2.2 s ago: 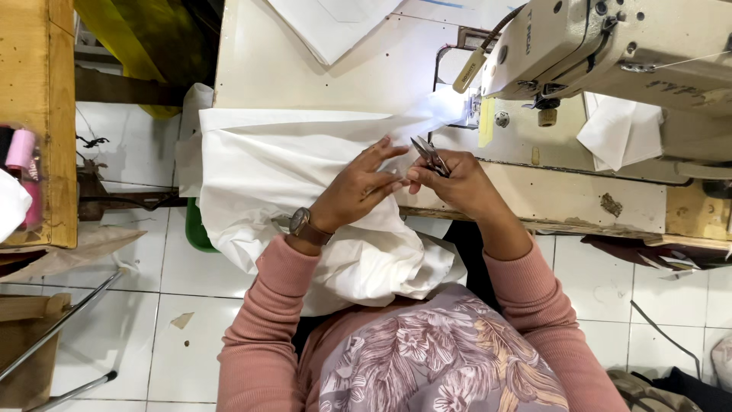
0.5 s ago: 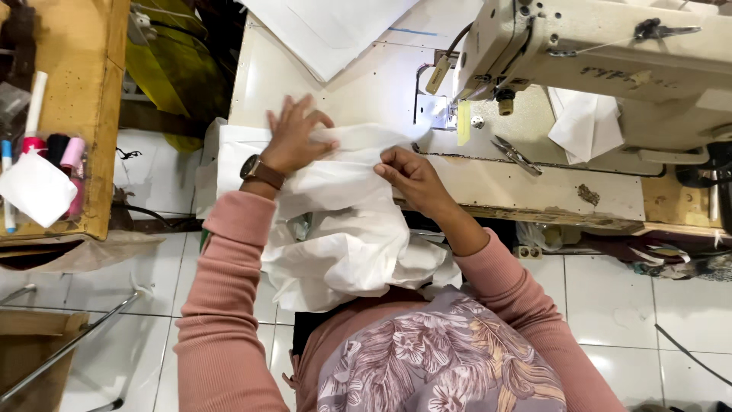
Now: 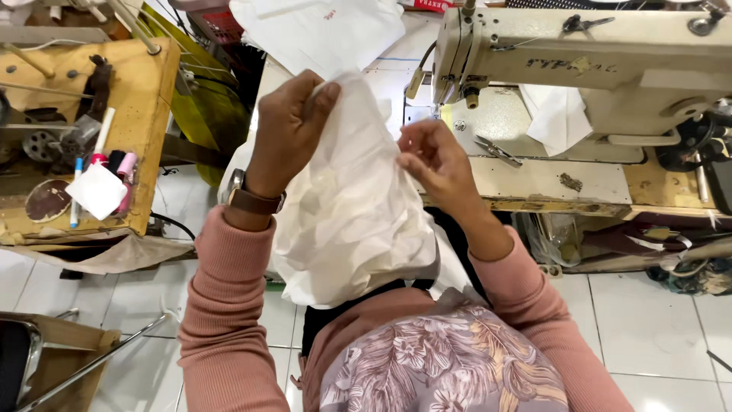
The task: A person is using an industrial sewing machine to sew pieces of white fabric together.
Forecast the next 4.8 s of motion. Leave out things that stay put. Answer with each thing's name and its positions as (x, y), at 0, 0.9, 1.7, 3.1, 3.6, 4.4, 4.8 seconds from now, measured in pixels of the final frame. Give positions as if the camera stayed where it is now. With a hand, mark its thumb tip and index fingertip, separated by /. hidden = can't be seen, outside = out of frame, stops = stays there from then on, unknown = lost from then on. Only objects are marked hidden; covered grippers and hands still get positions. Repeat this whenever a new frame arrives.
white fabric garment: (349, 206) (396, 237) (383, 235) (391, 216) (385, 215) stops
left hand: (337, 92)/(319, 118) (379, 158)/(370, 166) (358, 214)/(370, 209) (377, 164)/(366, 140) (381, 152)/(378, 130) (382, 144)/(385, 133) (356, 117)/(359, 120)
right hand: (399, 154)/(403, 137) (451, 219)/(445, 187) (407, 199)/(432, 211) (398, 171)/(383, 155) (403, 177)/(385, 157) (400, 173)/(389, 156) (429, 198)/(426, 188)

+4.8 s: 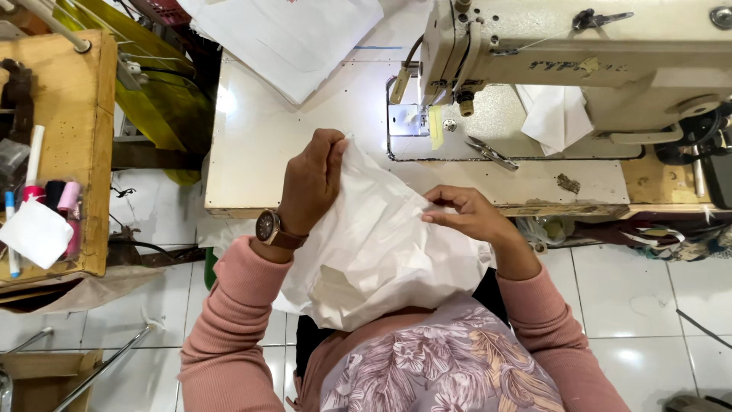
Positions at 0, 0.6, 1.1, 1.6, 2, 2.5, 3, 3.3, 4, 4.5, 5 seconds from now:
white fabric garment: (375, 243) (363, 236) (355, 247) (360, 267) (368, 265) (356, 256) (361, 265) (360, 272) (347, 276) (347, 269) (352, 268)
left hand: (338, 143)/(341, 143) (340, 142)/(338, 139) (335, 140)/(339, 136) (328, 194)/(337, 207) (334, 206)/(320, 224) (311, 180)/(305, 198) (313, 222)/(313, 222) (303, 248)/(303, 250) (339, 234)/(327, 232) (323, 220)/(342, 203) (332, 233)/(361, 222)
right hand: (424, 219)/(419, 207) (400, 215)/(400, 216) (384, 214)/(384, 215) (368, 244)/(363, 229) (356, 194)/(323, 167) (373, 194)/(375, 191) (381, 251)/(374, 236) (376, 252)/(376, 249) (361, 266)/(358, 258) (381, 254)/(376, 252) (383, 243)/(381, 239)

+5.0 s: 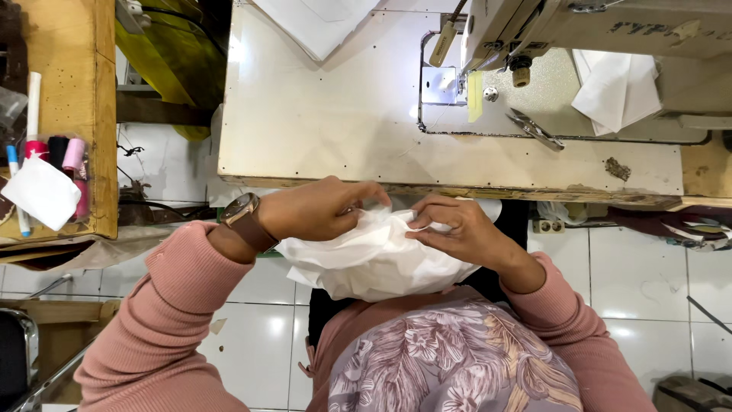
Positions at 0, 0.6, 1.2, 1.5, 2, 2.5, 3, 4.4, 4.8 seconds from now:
white fabric garment: (375, 255) (385, 260) (391, 263) (391, 260) (391, 259) (393, 260) (381, 244) (368, 240) (376, 242)
left hand: (356, 217)/(387, 205) (395, 239)/(403, 212) (401, 230)/(409, 215) (399, 225)/(399, 219) (399, 221)/(403, 218) (406, 221)/(404, 218) (359, 191)/(384, 183) (373, 196)/(370, 175) (382, 179)/(385, 182)
right hand: (411, 230)/(410, 226) (417, 234)/(419, 230) (418, 235)/(423, 235) (420, 230)/(426, 229) (420, 226)/(424, 227) (416, 224)/(415, 207) (437, 217)/(440, 212) (437, 226)/(444, 224) (432, 230)/(438, 229)

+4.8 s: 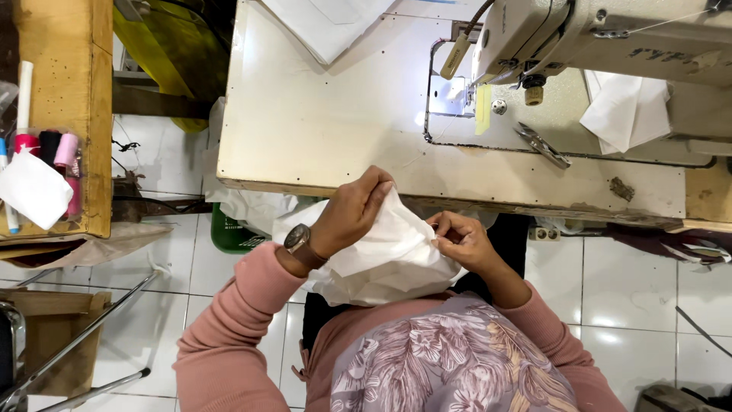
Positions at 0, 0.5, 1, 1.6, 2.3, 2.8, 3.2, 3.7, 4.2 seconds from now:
white fabric garment: (377, 252) (402, 260) (431, 253) (402, 252) (402, 254) (405, 250) (408, 253) (402, 250) (394, 248)
left hand: (388, 190)/(391, 192) (406, 231)/(393, 228) (460, 215)/(446, 214) (472, 212)/(468, 210) (466, 205)/(466, 206) (447, 208)/(443, 204) (447, 204)/(453, 211) (420, 226)/(421, 214) (429, 224)/(420, 234)
right hand: (434, 241)/(440, 240) (461, 248)/(467, 252) (513, 249)/(519, 256) (497, 229)/(504, 231) (491, 227)/(498, 219) (492, 241)/(487, 219) (460, 233)/(460, 220) (465, 235)/(458, 228) (463, 236)/(465, 236)

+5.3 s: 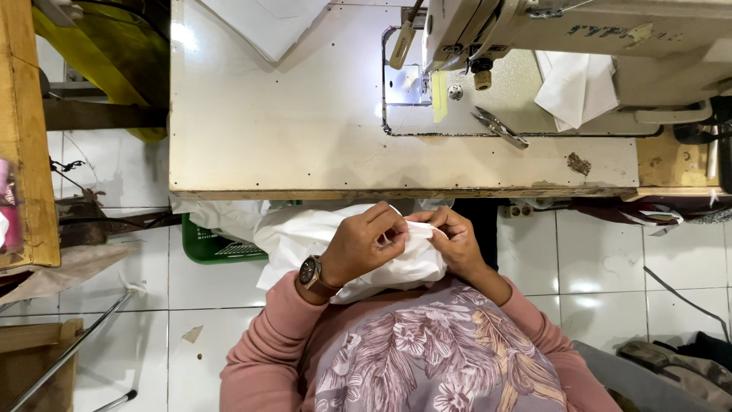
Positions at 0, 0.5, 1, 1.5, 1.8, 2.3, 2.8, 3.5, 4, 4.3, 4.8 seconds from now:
white fabric garment: (360, 252) (366, 255) (368, 247) (362, 228) (312, 172) (360, 180) (359, 191) (364, 186) (361, 177) (366, 174) (370, 174)
left hand: (404, 228)/(402, 229) (394, 206)/(388, 190) (396, 191)/(396, 195) (344, 145)/(349, 145) (324, 37)/(321, 45) (423, 90)/(416, 86) (408, 125)/(416, 115) (409, 115)/(426, 90) (408, 115)/(424, 88) (407, 112)/(423, 85) (403, 111)/(425, 91)
right hand: (428, 232)/(432, 231) (420, 228)/(425, 228) (415, 216)/(416, 216) (376, 181)/(377, 179) (329, 112)/(324, 93) (434, 132)/(425, 116) (431, 128)/(423, 108) (433, 119)/(427, 97) (437, 121)/(426, 102) (438, 114)/(428, 94) (564, 88)/(559, 87)

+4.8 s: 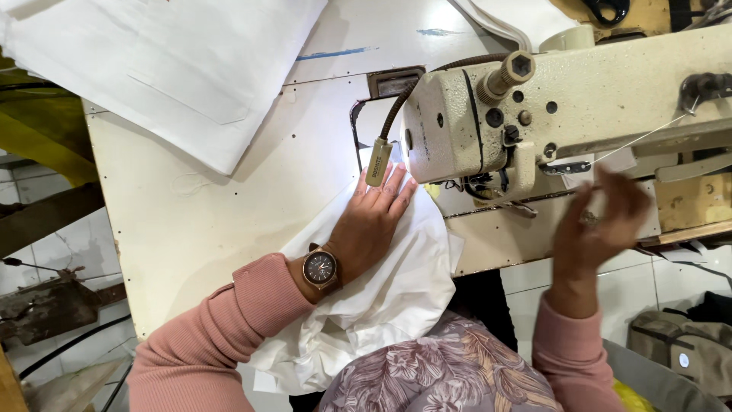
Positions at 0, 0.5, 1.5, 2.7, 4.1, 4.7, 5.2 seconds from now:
white fabric garment: (366, 292) (366, 289) (361, 304) (365, 303) (296, 275) (298, 275) (306, 268)
left hand: (391, 207)/(413, 181) (386, 202)/(410, 179) (395, 199)/(415, 178) (335, 258)/(320, 221) (433, 275)/(392, 241) (404, 239)/(403, 211) (417, 227)/(426, 212)
right hand: (579, 182)/(574, 182) (652, 186)/(655, 169) (425, 166)/(430, 162) (462, 226)/(460, 219) (412, 242)/(422, 241) (442, 248)/(422, 232) (452, 255)/(439, 246)

